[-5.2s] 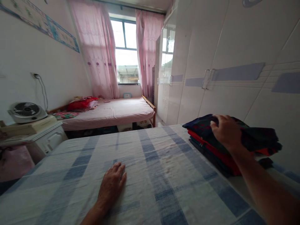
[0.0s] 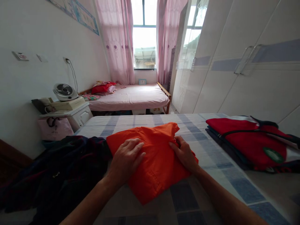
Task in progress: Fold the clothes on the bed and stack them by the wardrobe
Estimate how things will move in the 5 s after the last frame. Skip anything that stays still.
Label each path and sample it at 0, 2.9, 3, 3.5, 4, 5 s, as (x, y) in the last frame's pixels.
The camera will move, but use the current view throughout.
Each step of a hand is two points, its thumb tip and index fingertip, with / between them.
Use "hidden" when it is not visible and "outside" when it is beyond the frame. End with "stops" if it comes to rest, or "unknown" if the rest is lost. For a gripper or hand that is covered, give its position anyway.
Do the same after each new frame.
orange garment: (151, 156) (111, 130) stops
red jacket with white stripes: (253, 139) (253, 139) (257, 139) (249, 136) (171, 126) (156, 161)
left hand: (144, 154)/(145, 144) (137, 161)/(139, 153) (140, 163)/(143, 157) (141, 163)/(144, 159) (130, 156)/(131, 145) (143, 163)/(145, 163)
right hand: (170, 143)/(172, 142) (232, 126)/(235, 122) (247, 128)/(258, 127) (236, 121)/(239, 124) (185, 92)/(186, 100) (191, 138)/(187, 142)

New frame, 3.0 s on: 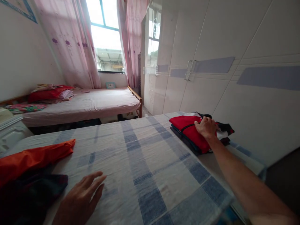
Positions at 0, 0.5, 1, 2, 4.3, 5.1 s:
red jacket with white stripes: (201, 129) (196, 128) (120, 137) (120, 176) outside outside
left hand: (100, 187)/(104, 177) (102, 186)/(107, 179) (82, 184)/(82, 168) (103, 186)/(107, 184) outside unknown
right hand: (194, 122)/(200, 120) (187, 118)/(189, 120) (136, 97)/(140, 105) (157, 139)/(154, 144) (151, 148)/(151, 151) (152, 148)/(150, 151)

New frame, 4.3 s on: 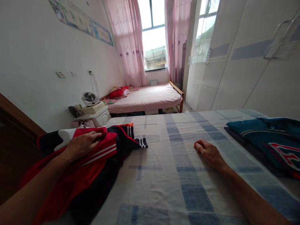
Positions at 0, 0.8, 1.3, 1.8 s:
red jacket with white stripes: (84, 159) (101, 148) (111, 142) (111, 142)
teal varsity jacket: (272, 139) (272, 139) (297, 141) (288, 131)
right hand: (197, 144)/(195, 147) (197, 145)/(195, 147) (259, 128)/(272, 128) (247, 120)/(247, 121)

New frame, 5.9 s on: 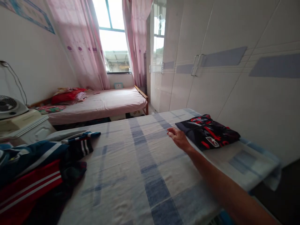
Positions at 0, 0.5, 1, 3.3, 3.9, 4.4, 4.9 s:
black jacket with red numbers: (208, 132) (207, 132) hidden (84, 170) (88, 183) (142, 185) (134, 153)
right hand: (170, 133)/(167, 131) (204, 124)/(209, 125) unknown

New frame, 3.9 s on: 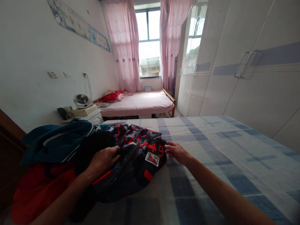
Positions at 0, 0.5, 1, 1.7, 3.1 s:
black jacket with red numbers: (129, 159) (177, 162) (163, 147) (164, 145) (174, 156)
left hand: (119, 154)/(119, 151) (129, 129)/(128, 130) (146, 114)/(144, 113) (144, 145)/(147, 146) (148, 140)/(144, 141)
right hand: (163, 146)/(165, 146) (271, 116)/(269, 109) (196, 114)/(199, 107) (198, 126)/(197, 125) (205, 132)/(207, 136)

